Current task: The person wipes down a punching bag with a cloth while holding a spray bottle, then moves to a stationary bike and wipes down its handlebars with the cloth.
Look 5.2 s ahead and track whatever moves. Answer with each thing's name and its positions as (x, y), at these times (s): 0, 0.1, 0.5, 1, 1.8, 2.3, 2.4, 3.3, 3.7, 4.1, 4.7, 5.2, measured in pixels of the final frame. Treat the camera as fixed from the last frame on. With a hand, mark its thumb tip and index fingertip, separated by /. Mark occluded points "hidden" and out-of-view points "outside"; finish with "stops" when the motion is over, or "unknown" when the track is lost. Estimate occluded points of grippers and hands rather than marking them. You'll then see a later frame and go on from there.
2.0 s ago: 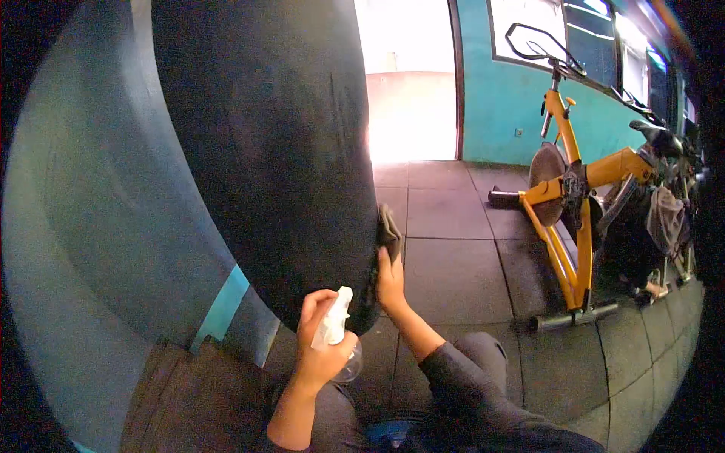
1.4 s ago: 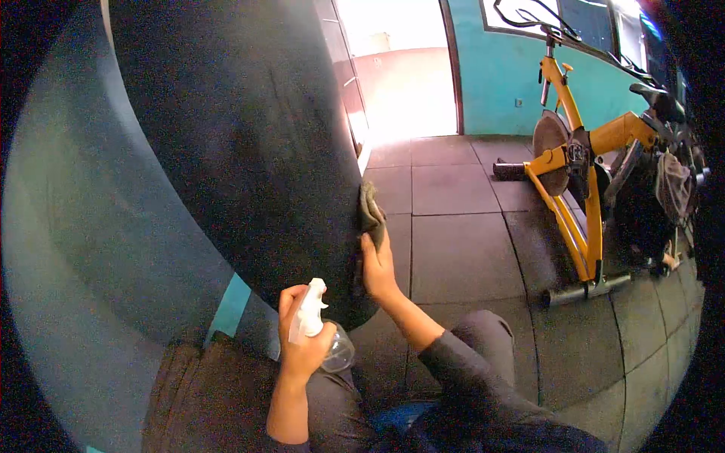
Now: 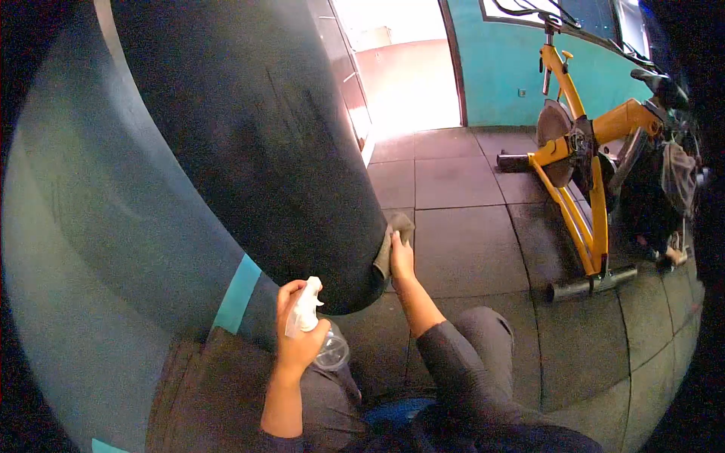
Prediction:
clear spray bottle with white trigger: (317, 325) (316, 325) (322, 324) (323, 325) (322, 325) (321, 324) (318, 325) (314, 327) (311, 332) (314, 331) (341, 348) (419, 360)
gray-brown cloth: (393, 240) (392, 246) (374, 206) (349, 184) (377, 211) (349, 206) (379, 218) (363, 251) (383, 291) (361, 263) (480, 269) (470, 278)
left hand: (322, 321)/(317, 289) (321, 320)/(316, 287) (327, 322)/(322, 289) (329, 322)/(324, 288) (332, 324)/(329, 291) (330, 324)/(326, 289) (327, 325)/(323, 291) (323, 325)/(315, 291) (318, 327)/(309, 296) (320, 327)/(311, 291) (348, 342)/(346, 300) (426, 353)/(439, 309)
right hand: (395, 228)/(395, 233) (391, 230)/(391, 236) (373, 229)/(374, 200) (363, 220)/(353, 180) (381, 233)/(378, 206) (360, 244)/(346, 204) (384, 245)/(381, 215) (348, 284)/(357, 252) (367, 312)/(378, 289) (355, 288)/(351, 262) (516, 243)/(480, 230) (489, 262)/(476, 259)

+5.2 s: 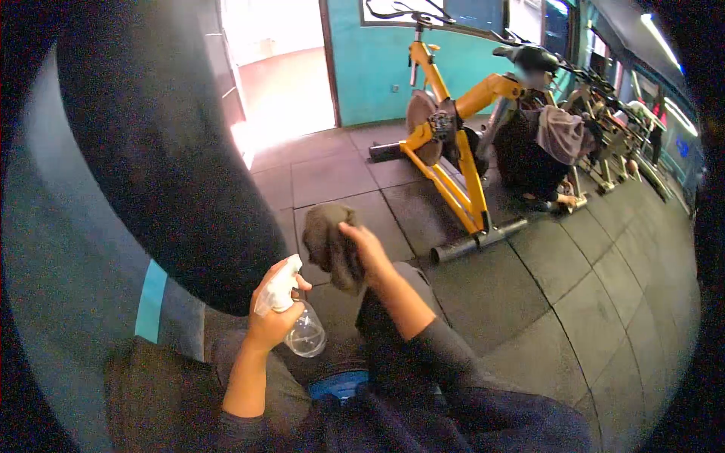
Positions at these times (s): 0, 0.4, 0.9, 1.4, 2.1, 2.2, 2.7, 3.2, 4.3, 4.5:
clear spray bottle with white trigger: (293, 308) (339, 284) (350, 230) (362, 225) (370, 276) (369, 292) (394, 378) (407, 277) (470, 245) (467, 278)
gray-brown cloth: (332, 242) (355, 233) (389, 192) (377, 205) (426, 228) (428, 244) (456, 306) (452, 236) (517, 214) (519, 221)
left hand: (299, 302)/(296, 259) (351, 289)/(353, 236) (356, 237)/(370, 207) (369, 222)/(375, 200) (381, 268)/(391, 235) (382, 285)/(396, 249) (413, 373)/(437, 323) (420, 274)/(436, 234) (485, 249)/(511, 219) (488, 281)/(518, 241)
right hand: (342, 223)/(336, 227) (368, 211)/(352, 215) (397, 200)/(394, 191) (382, 216)/(381, 204) (427, 248)/(438, 219) (432, 269)/(443, 231) (461, 345)/(471, 293) (457, 259)/(464, 225) (512, 238)/(521, 218) (520, 261)/(527, 233)

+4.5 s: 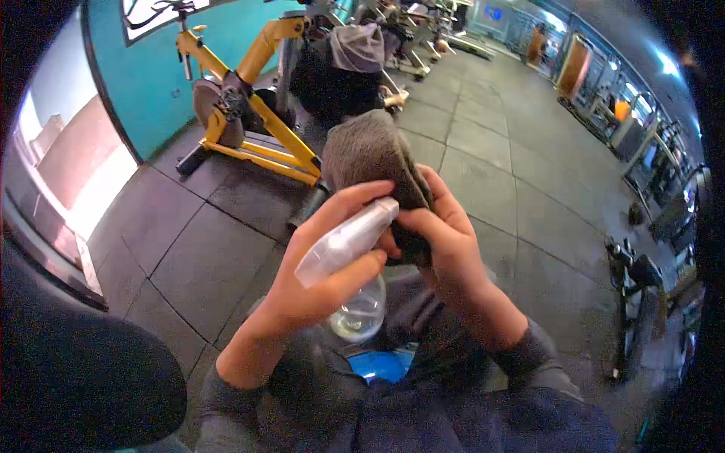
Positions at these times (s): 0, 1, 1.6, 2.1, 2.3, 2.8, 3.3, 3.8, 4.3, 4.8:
clear spray bottle with white trigger: (352, 271) (383, 178) (507, 92) outside outside outside outside outside (492, 4) (478, 2)
gray-brown cloth: (372, 164) (372, 154) (520, 134) (606, 33) (593, 17) (559, 11) (538, 12) (508, 8) (513, 20) (498, 7)
left hand: (378, 258)/(384, 188) (394, 183)/(392, 158) (520, 103)/(513, 92) outside outside outside outside (498, 1)/outside (496, 4)/(497, 5) (481, 3)/(480, 3)
right hand: (401, 211)/(388, 172) (387, 166)/(381, 160) (535, 138)/(528, 139) (616, 30)/(607, 41) (600, 15)/(592, 21) (567, 7)/(564, 17) (545, 11)/(540, 14) (515, 6)/(510, 9) (521, 19)/(517, 20) (501, 5)/(500, 7)

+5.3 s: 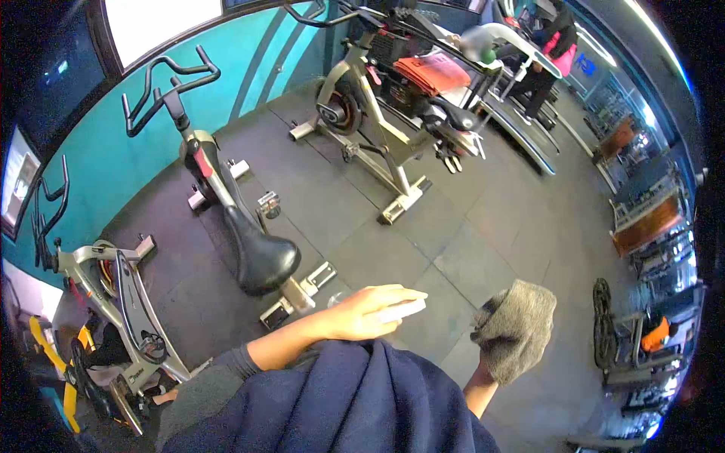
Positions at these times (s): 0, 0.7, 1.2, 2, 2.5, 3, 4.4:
clear spray bottle with white trigger: (391, 311) (368, 141) (302, 62) (231, 59) (208, 105) (191, 104) (194, 97)
gray-brown cloth: (514, 330) (432, 110) (351, 61) (249, 93) (234, 52) (245, 42) (199, 88)
left hand: (398, 325)/(425, 301) (376, 148)/(371, 117) (310, 57)/(305, 41) (236, 55)/(220, 52) (204, 102)/(192, 103) (187, 99)/(177, 102) (192, 90)/(186, 96)
right hand: (486, 316)/(513, 294) (413, 112)/(420, 94) (342, 68)/(332, 59) (244, 96)/(242, 102) (233, 44)/(223, 50) (247, 34)/(237, 38) (204, 90)/(191, 83)

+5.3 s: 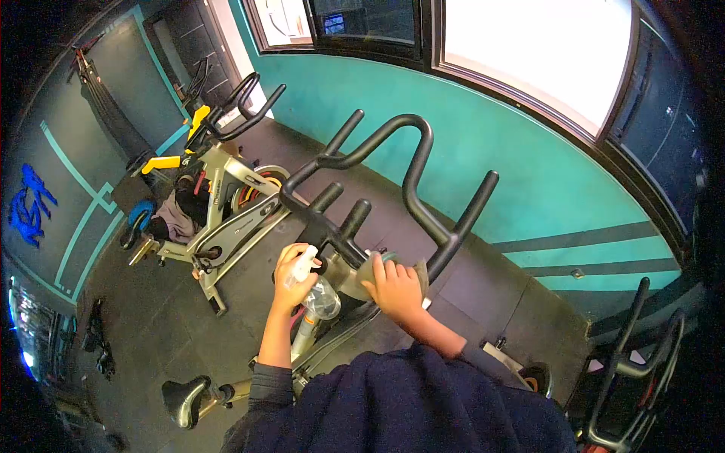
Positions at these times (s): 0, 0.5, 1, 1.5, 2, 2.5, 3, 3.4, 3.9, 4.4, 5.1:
gray-brown cloth: (379, 275) (359, 275) (359, 270) (379, 279) (366, 283) (378, 274) (360, 277) (382, 274) (361, 275) (380, 274) (367, 278)
right hand: (365, 284)/(378, 256) (357, 273)/(374, 253) (346, 274)/(363, 233) (375, 302)/(377, 267) (350, 250)/(356, 253) (372, 291)/(377, 261) (342, 250)/(348, 250) (380, 294)/(379, 266) (358, 265)/(371, 252) (368, 294)/(373, 263) (363, 272)/(383, 261)

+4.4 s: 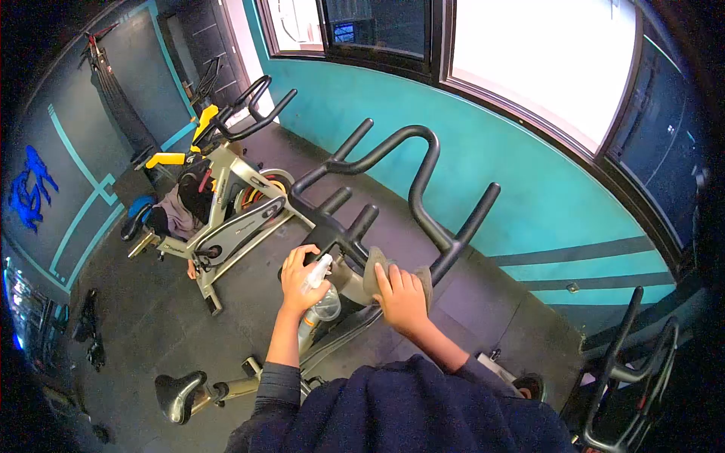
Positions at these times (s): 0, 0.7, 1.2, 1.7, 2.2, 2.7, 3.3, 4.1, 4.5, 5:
gray-brown cloth: (385, 275) (372, 279) (379, 279) (400, 277) (384, 279) (385, 278) (396, 275) (388, 275) stops
right hand: (373, 295)/(379, 264) (370, 273)/(388, 264) (378, 271)/(392, 269) (384, 294)/(395, 275) (382, 271)/(395, 278) (387, 267)/(398, 271) (388, 285)/(397, 272) (383, 276)/(398, 278) (384, 283)/(394, 278) (388, 267)/(396, 271)

